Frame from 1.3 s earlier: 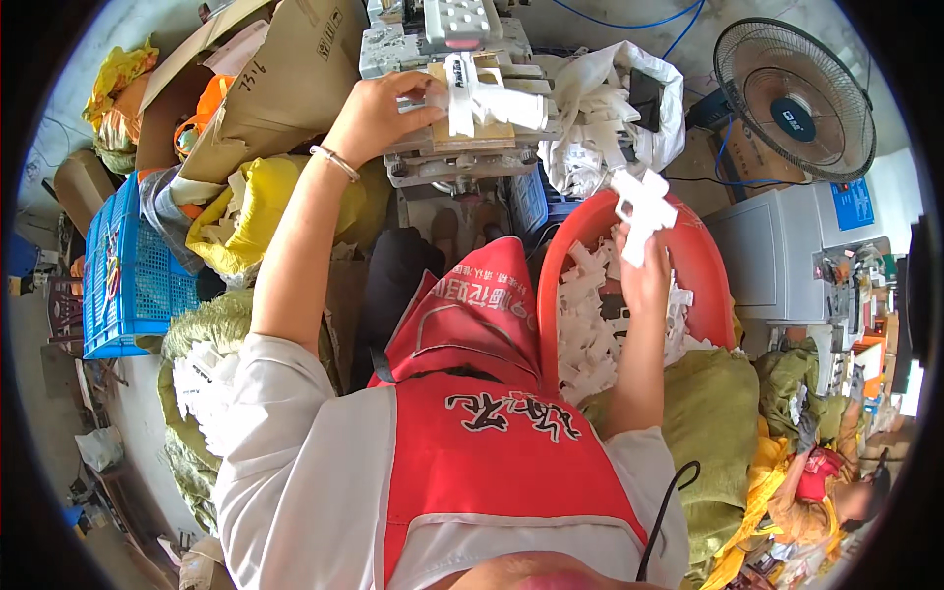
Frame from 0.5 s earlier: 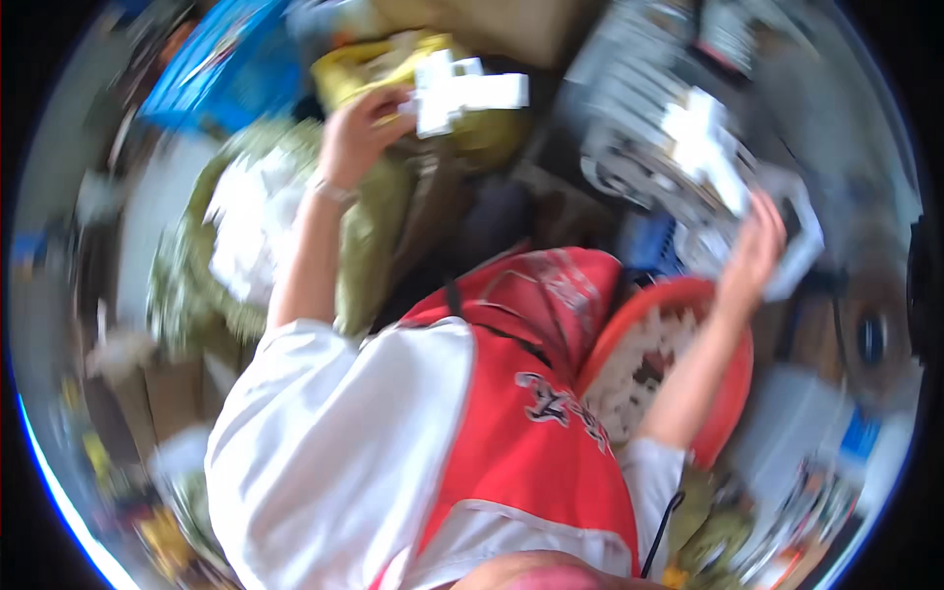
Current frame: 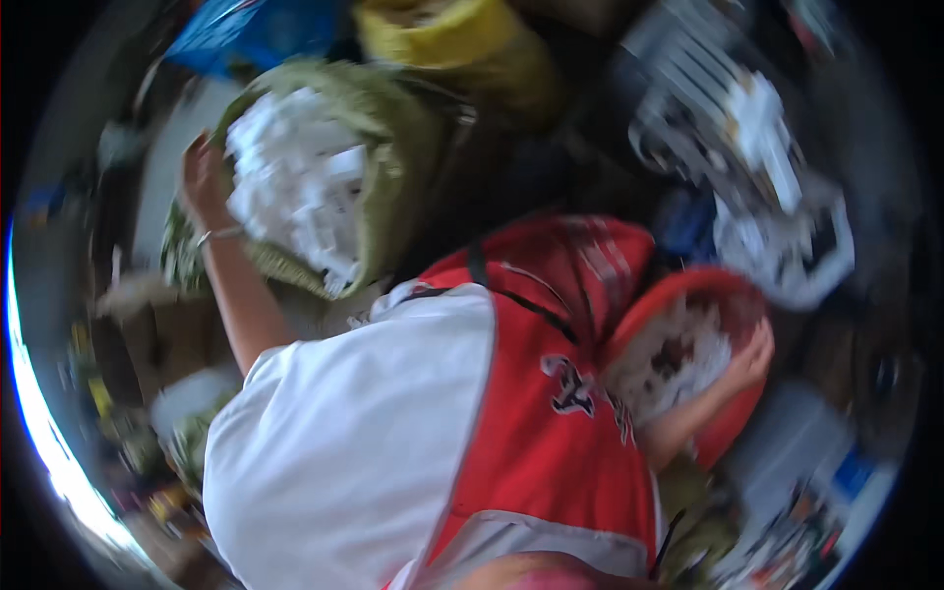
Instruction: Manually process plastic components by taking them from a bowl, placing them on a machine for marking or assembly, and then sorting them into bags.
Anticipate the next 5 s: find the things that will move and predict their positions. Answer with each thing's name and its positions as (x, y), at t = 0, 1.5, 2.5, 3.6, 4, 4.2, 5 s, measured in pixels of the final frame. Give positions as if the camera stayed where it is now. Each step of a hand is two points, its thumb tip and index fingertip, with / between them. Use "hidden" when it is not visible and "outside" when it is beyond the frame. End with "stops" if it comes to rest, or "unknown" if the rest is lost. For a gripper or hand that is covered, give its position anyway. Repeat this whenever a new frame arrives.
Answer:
white plastic toy gun shell: (764, 136) (764, 136) (625, 15) hidden hidden hidden hidden
white plastic toy gun shell: hidden hidden (731, 111) (703, 79) (692, 68) (692, 68) (732, 110)
left hand: (214, 147)/(210, 134) (605, 46)/(615, 41) (548, 14)/outside (308, 49)/(321, 45) (407, 53)/(421, 56) (434, 49)/(450, 53) (723, 96)/(737, 70)
right hand: (762, 332)/(763, 319) (647, 342)/(664, 345) (769, 175)/(782, 146) (657, 335)/(662, 332) (628, 348)/(646, 330) (639, 332)/(657, 315) (762, 334)/(768, 310)

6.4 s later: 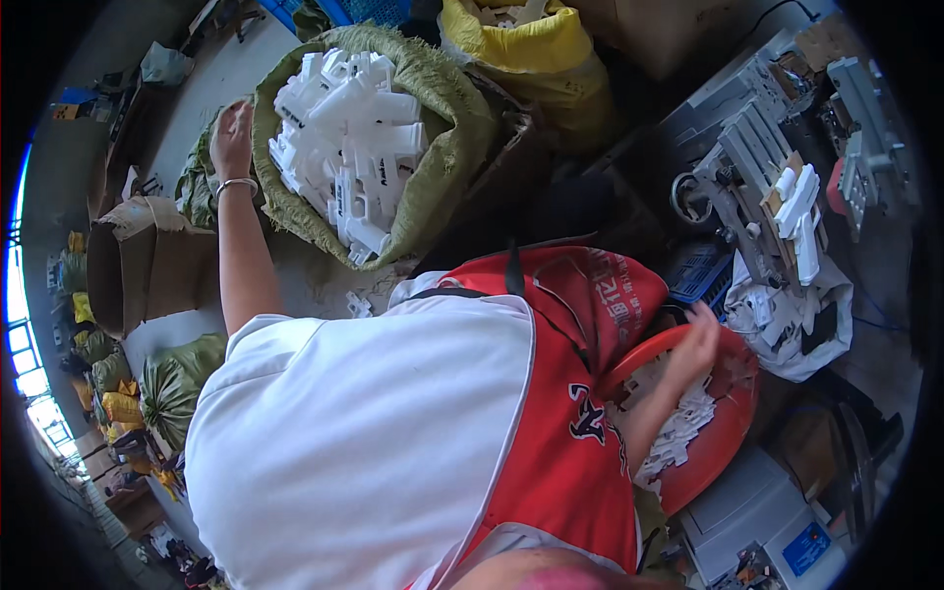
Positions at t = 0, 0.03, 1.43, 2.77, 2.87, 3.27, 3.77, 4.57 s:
white plastic toy gun shell: (799, 218) (799, 218) (799, 218) (799, 218) (799, 218) (799, 218) (811, 195) hidden
white plastic toy gun shell: hidden hidden hidden hidden hidden (631, 385) (726, 392) (804, 222)
green woven sack: (361, 147) (363, 148) (387, 127) (429, 134) (394, 95) stops
left hand: (248, 108)/(245, 105) (248, 112)/(245, 111) (216, 173)/(221, 169) (523, 60)/(540, 59) (581, 73)/(595, 74) (753, 158)/(763, 152) (778, 162)/(798, 148) (324, 75)/(325, 60)
right hand: (700, 314)/(698, 302) (685, 296)/(683, 283) (607, 63)/(598, 63) (637, 394)/(649, 400) (628, 391)/(643, 397) (625, 389)/(631, 394) (700, 405)/(714, 404) (708, 211)/(715, 180)

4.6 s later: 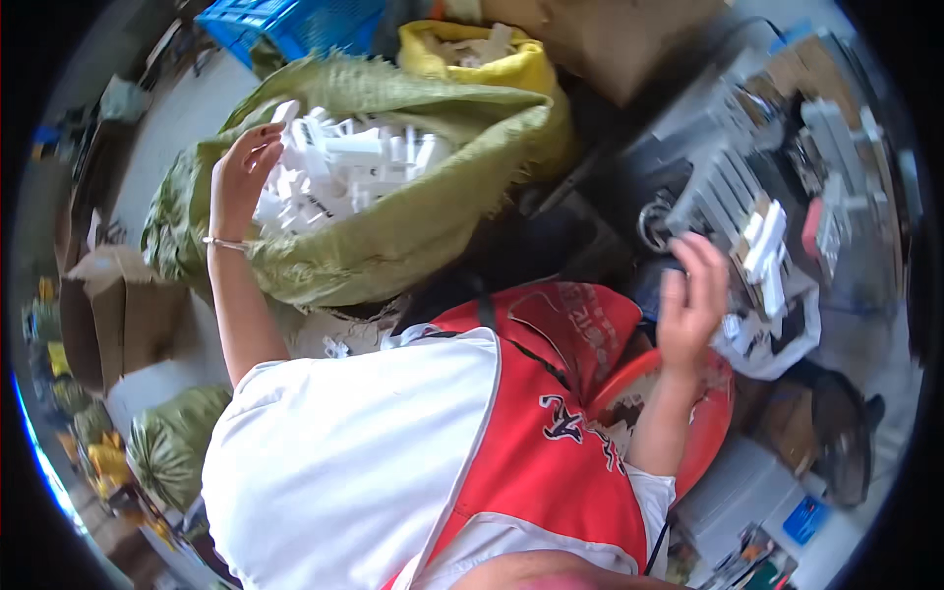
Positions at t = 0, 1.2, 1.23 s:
green woven sack: (354, 184) (330, 201) (329, 204)
left hand: (280, 145)/(279, 126) (277, 64)/(280, 52) (275, 68)/(277, 55)
right hand: (675, 268)/(681, 240) (512, 302)/(502, 287) (507, 305)/(498, 289)

